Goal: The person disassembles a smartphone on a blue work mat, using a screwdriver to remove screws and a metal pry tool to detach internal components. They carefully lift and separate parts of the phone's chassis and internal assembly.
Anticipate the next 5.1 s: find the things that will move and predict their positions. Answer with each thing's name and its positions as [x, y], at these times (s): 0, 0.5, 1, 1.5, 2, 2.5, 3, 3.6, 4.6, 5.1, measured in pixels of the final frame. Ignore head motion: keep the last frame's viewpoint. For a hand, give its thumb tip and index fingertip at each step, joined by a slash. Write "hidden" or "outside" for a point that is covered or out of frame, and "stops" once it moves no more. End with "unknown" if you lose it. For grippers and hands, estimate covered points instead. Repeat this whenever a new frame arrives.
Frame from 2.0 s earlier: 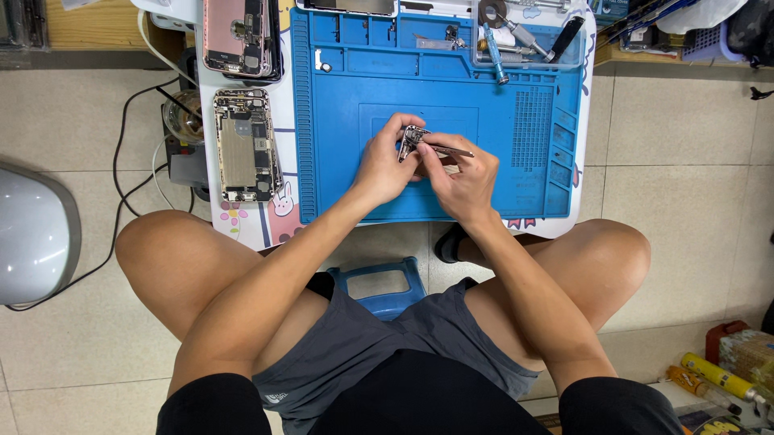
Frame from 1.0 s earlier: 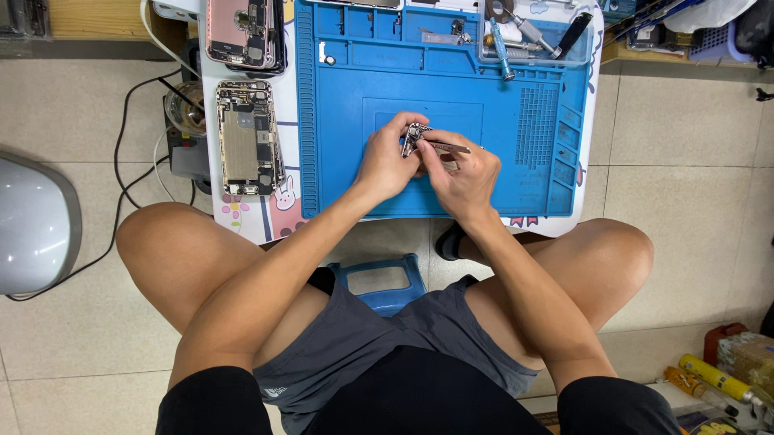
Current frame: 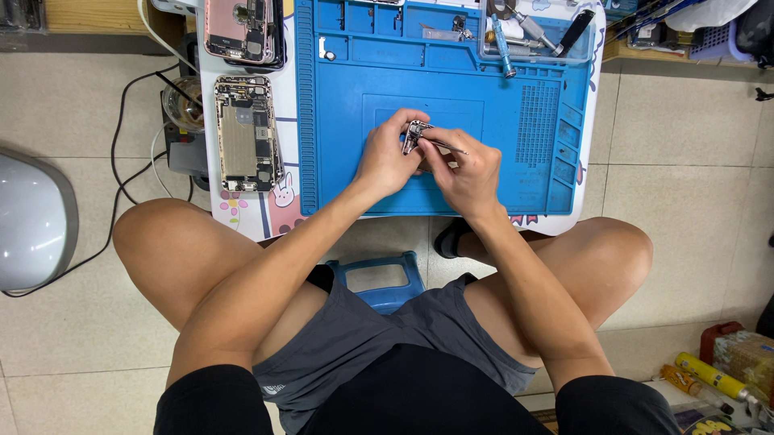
open smartphone chassis: [415, 138] [414, 137] [437, 155] [440, 156] [435, 156] [423, 154] [419, 154] stops
curved metal tweezers: [441, 144] [437, 148] [479, 130] [473, 112] [465, 119] [438, 142] [434, 139] [426, 142] stops
left hand: [424, 147]/[430, 121] [423, 149]/[430, 120] [425, 151]/[426, 122] [421, 147]/[421, 126] [420, 148]/[418, 129] [410, 156]/[415, 125] stops
right hand: [425, 138]/[422, 135] [423, 140]/[417, 139] [459, 125]/[452, 116] [473, 122]/[472, 108] [464, 126]/[458, 107] [435, 136]/[430, 136] [427, 140]/[425, 139] stops

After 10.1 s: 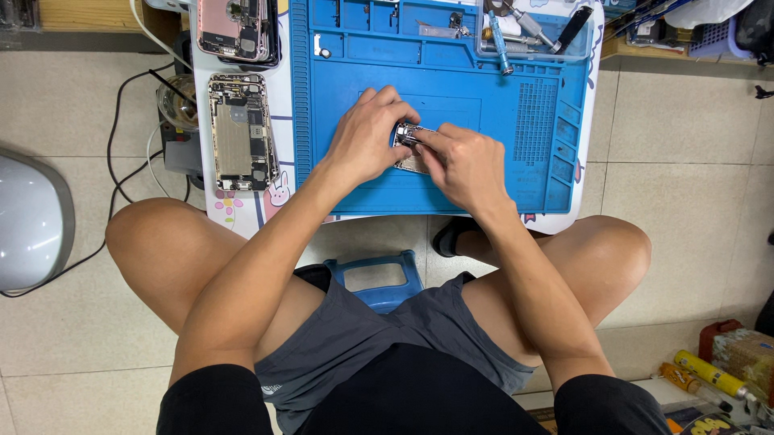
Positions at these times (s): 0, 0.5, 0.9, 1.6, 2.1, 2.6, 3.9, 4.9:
open smartphone chassis: [411, 153] [434, 154] stops
curved metal tweezers: [423, 145] [453, 122] [451, 123] [476, 114] [468, 131] [509, 125] [482, 160] [474, 157]
left hand: [405, 155]/[412, 126] [408, 111]/[416, 114] [418, 106]/[421, 104] [412, 93]/[419, 98] [415, 83]/[424, 92] [418, 97]/[432, 106] [428, 112]/[438, 113] [437, 115]/[442, 111]
right hand: [425, 141]/[414, 137] [449, 123]/[442, 114] [448, 121]/[439, 114] [472, 119]/[476, 80] [466, 131]/[468, 102] [481, 123]/[475, 115] [459, 143]/[457, 141] [458, 136]/[450, 135]

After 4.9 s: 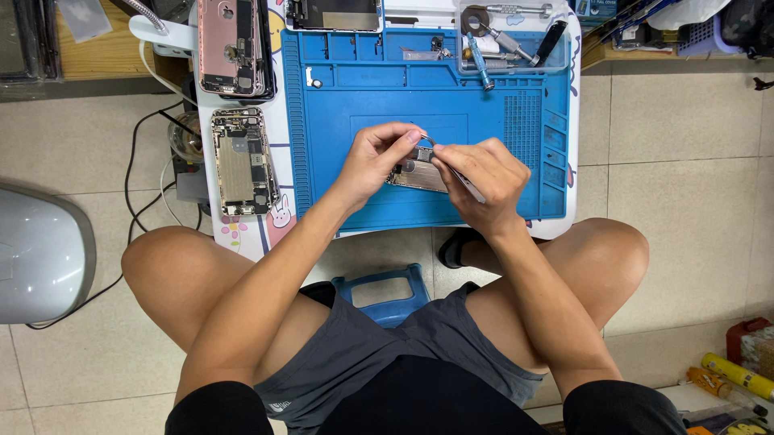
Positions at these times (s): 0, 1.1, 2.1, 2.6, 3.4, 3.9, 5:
curved metal tweezers: [456, 170] [455, 165] [471, 111] [474, 109] [476, 114] [478, 120] [471, 146]
left hand: [422, 133]/[427, 129] [420, 133]/[424, 127] [414, 174]/[416, 143] [412, 175]/[414, 147] [412, 176]/[415, 147] [405, 171]/[408, 148] [386, 160]/[371, 154]
right hand: [439, 152]/[432, 152] [435, 148]/[426, 146] [459, 105]/[455, 99] [463, 104]/[459, 99] [462, 106]/[459, 100] [463, 115]/[460, 110] [456, 143]/[448, 140]

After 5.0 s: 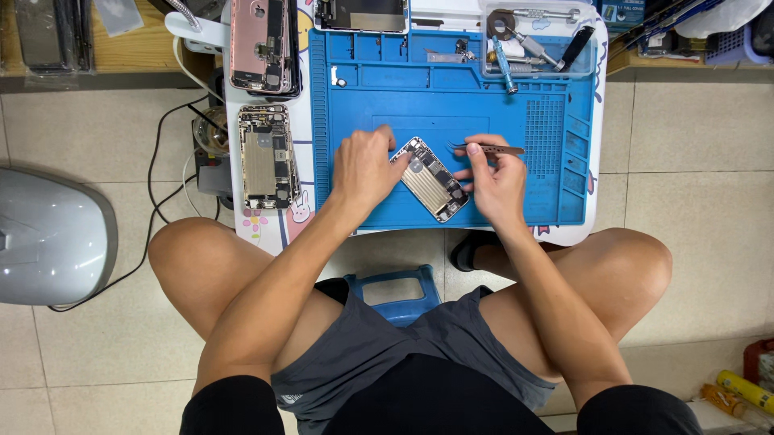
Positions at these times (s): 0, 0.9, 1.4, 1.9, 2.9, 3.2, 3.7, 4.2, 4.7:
open smartphone chassis: [429, 179] [401, 183] stops
curved metal tweezers: [489, 149] [465, 148] [449, 155] [442, 160] stops
left hand: [403, 160]/[388, 154] [410, 147]/[410, 142] [407, 140]/[402, 149] [405, 137]/[406, 147] [413, 143]/[406, 150] stops
right hand: [474, 146]/[466, 142] [455, 142]/[449, 146] [439, 148]/[435, 151] [435, 154]/[427, 153] stops

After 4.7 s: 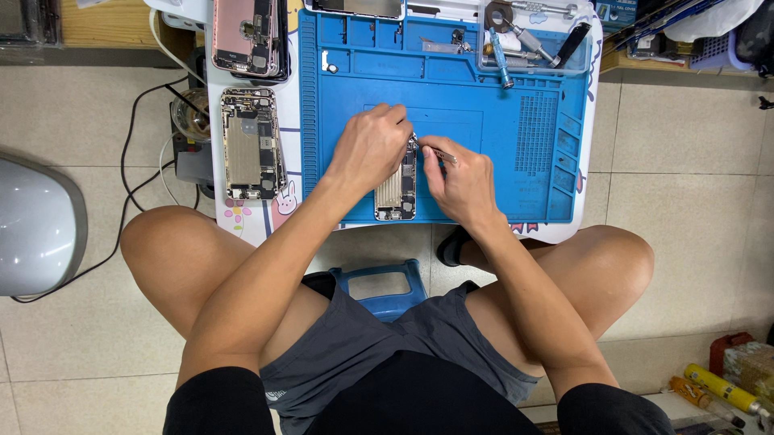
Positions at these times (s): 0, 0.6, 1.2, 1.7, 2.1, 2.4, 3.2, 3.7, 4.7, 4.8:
curved metal tweezers: [437, 151] [437, 150] [437, 156] [438, 158] [427, 171] [434, 167] [445, 144] stops

